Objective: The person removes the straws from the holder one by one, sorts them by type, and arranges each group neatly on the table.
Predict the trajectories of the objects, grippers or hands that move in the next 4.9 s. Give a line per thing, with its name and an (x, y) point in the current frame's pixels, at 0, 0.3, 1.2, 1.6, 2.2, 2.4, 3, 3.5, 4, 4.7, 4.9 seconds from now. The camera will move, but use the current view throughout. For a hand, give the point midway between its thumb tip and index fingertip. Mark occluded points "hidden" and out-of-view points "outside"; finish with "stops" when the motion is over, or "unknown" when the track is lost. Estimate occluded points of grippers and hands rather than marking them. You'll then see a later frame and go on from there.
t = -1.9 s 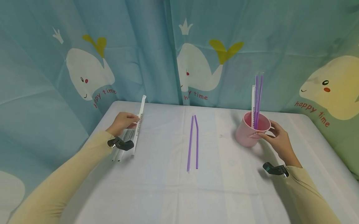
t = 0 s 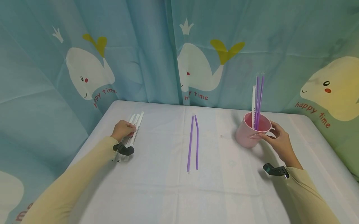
left hand: (134, 130) (134, 130) (133, 129) (133, 125) (134, 115) (137, 113) (151, 107) (168, 105) (185, 102) (207, 97) (212, 97)

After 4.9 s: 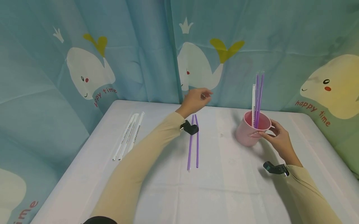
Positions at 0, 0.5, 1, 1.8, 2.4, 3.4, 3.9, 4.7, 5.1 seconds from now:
white paper-wrapped straw: (254, 110) (254, 110) (254, 110) (254, 110) (254, 110) (253, 110) (253, 110) (248, 107) (247, 104)
left hand: (212, 96) (219, 100) (226, 99) (243, 104) (251, 105) (255, 109) (255, 110) (250, 104) (250, 102)

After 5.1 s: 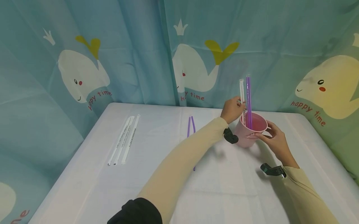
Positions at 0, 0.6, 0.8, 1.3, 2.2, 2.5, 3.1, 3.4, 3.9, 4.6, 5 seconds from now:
white paper-wrapped straw: (243, 105) (242, 102) (240, 100) (238, 95) (228, 89) (222, 89) (219, 92) (217, 97) (213, 101) (197, 108) (189, 114)
left hand: (246, 103) (245, 99) (243, 96) (240, 89) (230, 81) (225, 82) (222, 86) (219, 90) (215, 93) (199, 102) (191, 106)

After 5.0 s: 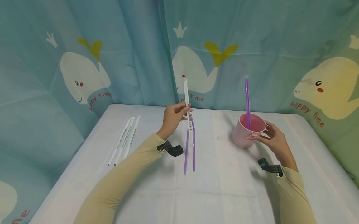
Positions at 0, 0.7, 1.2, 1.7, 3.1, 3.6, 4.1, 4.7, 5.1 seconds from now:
white paper-wrapped straw: (188, 114) (176, 119) (164, 120) (147, 120) (136, 133) (136, 135) (137, 136) (137, 136) (135, 140)
left hand: (190, 106) (177, 112) (164, 112) (147, 113) (135, 127) (135, 129) (136, 130) (135, 129) (134, 127)

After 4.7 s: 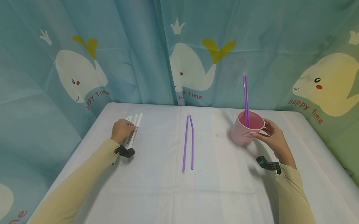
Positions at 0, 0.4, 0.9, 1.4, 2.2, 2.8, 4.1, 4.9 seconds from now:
left hand: (133, 128) (132, 126) (140, 120) (156, 113) (190, 104) (207, 101) (243, 100) (245, 98)

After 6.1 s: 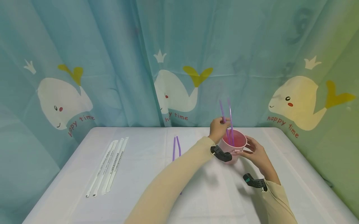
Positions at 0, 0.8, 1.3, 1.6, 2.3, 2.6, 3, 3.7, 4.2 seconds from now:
purple straw in clear wrapper: (225, 124) (221, 122) (221, 117) (218, 112) (205, 104) (199, 107) (190, 120) (170, 144) (167, 156)
left hand: (230, 121) (225, 121) (225, 111) (221, 106) (208, 98) (202, 102) (193, 113) (172, 134) (168, 147)

